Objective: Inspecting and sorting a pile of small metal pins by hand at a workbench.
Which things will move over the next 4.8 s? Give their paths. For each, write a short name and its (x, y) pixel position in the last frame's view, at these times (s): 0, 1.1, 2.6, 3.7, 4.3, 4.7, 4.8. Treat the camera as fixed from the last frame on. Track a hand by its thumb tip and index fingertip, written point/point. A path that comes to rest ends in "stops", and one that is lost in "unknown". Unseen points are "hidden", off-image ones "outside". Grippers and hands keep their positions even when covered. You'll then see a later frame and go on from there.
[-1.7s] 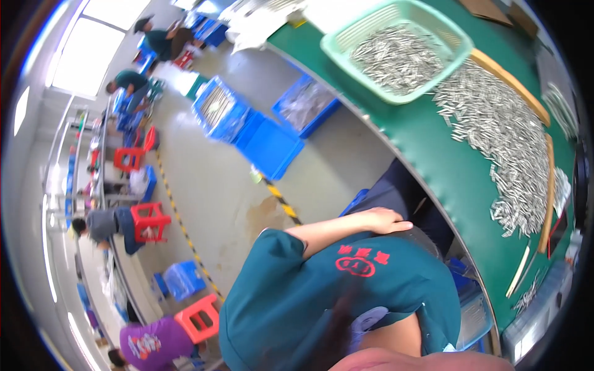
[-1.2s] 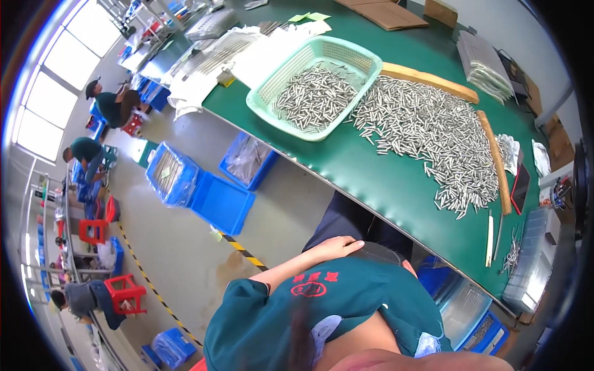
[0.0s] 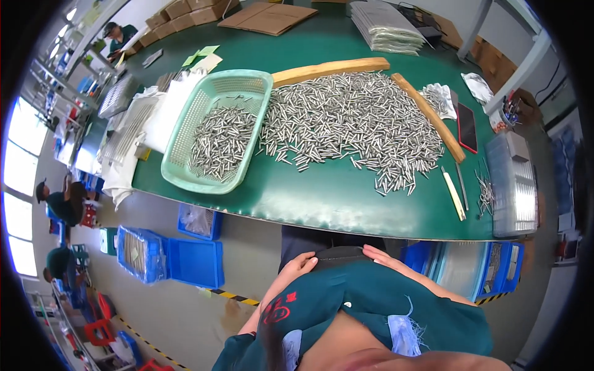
left hand: (316, 259)/(314, 254) (314, 267)/(313, 269) (260, 183)/(275, 175) (342, 197)/(352, 205) (340, 162)/(339, 150) (371, 159)/(362, 137) (361, 154)/(355, 140)
right hand: (375, 262)/(364, 250) (374, 267)/(365, 253) (384, 248)/(369, 238) (435, 212)/(415, 201) (397, 155)/(397, 133) (375, 150)/(375, 139) (370, 151)/(370, 143)

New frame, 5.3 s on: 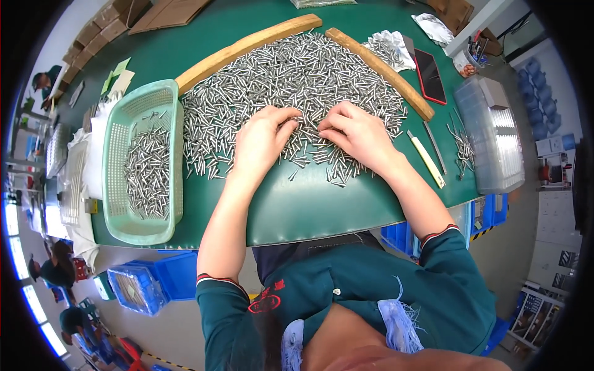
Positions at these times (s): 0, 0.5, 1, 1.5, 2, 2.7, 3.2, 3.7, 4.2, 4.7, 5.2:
small metal pin: hidden (321, 121) (320, 121) (321, 128) (321, 129) (345, 124) hidden hidden hidden hidden hidden
small metal pin: hidden hidden hidden hidden hidden hidden (309, 131) (319, 127) (321, 122) (323, 123) (333, 119)
left hand: (295, 124)/(296, 116) (308, 132)/(320, 117) (314, 124)/(321, 115) (318, 128)/(322, 112) (316, 126)/(318, 111) (288, 118)/(284, 107) (306, 137)/(302, 122) (313, 130)/(314, 122) (317, 129)/(320, 117) (317, 130)/(319, 119) (288, 114)/(301, 103)
right hand: (326, 135)/(327, 128) (324, 126)/(320, 130) (324, 128)/(320, 126) (321, 138)/(325, 131) (322, 134)/(322, 137) (347, 103)/(334, 110) (320, 142)/(324, 128) (325, 126)/(320, 128) (328, 121)/(322, 133) (327, 123)/(321, 125) (341, 111)/(329, 121)

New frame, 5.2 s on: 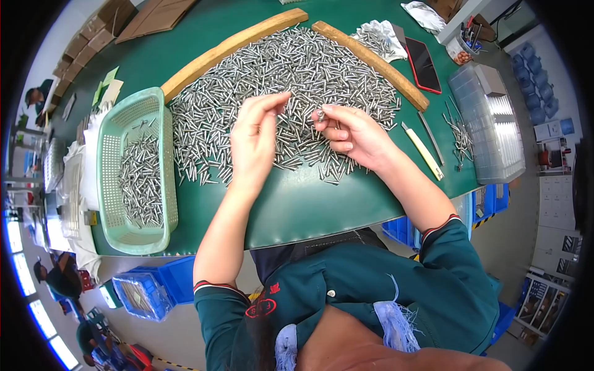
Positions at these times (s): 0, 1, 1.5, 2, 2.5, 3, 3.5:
small metal pin: hidden (296, 114) (307, 119) stops
left hand: (273, 114)/(286, 102) (294, 123)/(296, 112) (306, 126)/(309, 115) (307, 125)/(312, 111) stops
right hand: (329, 106)/(317, 118) (313, 122)/(304, 124) (316, 119)/(311, 127) (318, 116)/(308, 128) (316, 120)/(308, 128) stops

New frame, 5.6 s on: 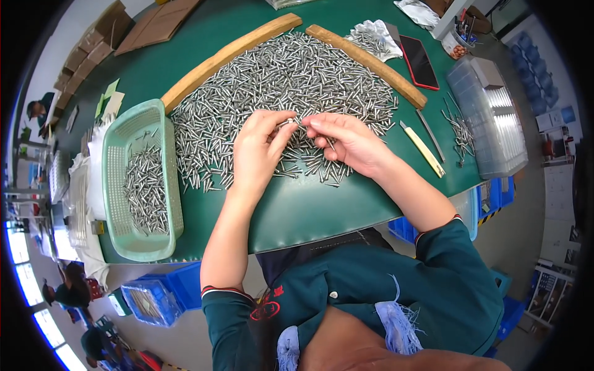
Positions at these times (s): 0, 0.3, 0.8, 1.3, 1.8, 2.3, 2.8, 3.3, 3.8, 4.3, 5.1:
small metal pin: (291, 121) (306, 125) (303, 124) (305, 125) (307, 127) (302, 124) (310, 126) hidden hidden hidden hidden
small bunch of metal pins: (329, 143) (330, 148) hidden hidden hidden (324, 140) (326, 146) (339, 113) (324, 145) (327, 143) (327, 138)
left hand: (294, 129)/(291, 118) (301, 131)/(303, 115) (297, 128)/(299, 114) (301, 130)/(304, 120) (303, 133)/(307, 116) (298, 128)/(289, 100) (306, 136)/(297, 101) (307, 148)/(303, 133) (297, 128)/(298, 121) (297, 127)/(301, 113) (303, 131)/(308, 118)
right hand: (316, 121)/(305, 125) (313, 125)/(305, 134) (312, 125)/(306, 128) (309, 130)/(299, 130) (315, 121)/(310, 134) (320, 115)/(308, 125) (320, 119)/(314, 127) (348, 89)/(330, 94) (314, 125)/(305, 131) (315, 123)/(310, 127) (312, 125)/(308, 134)

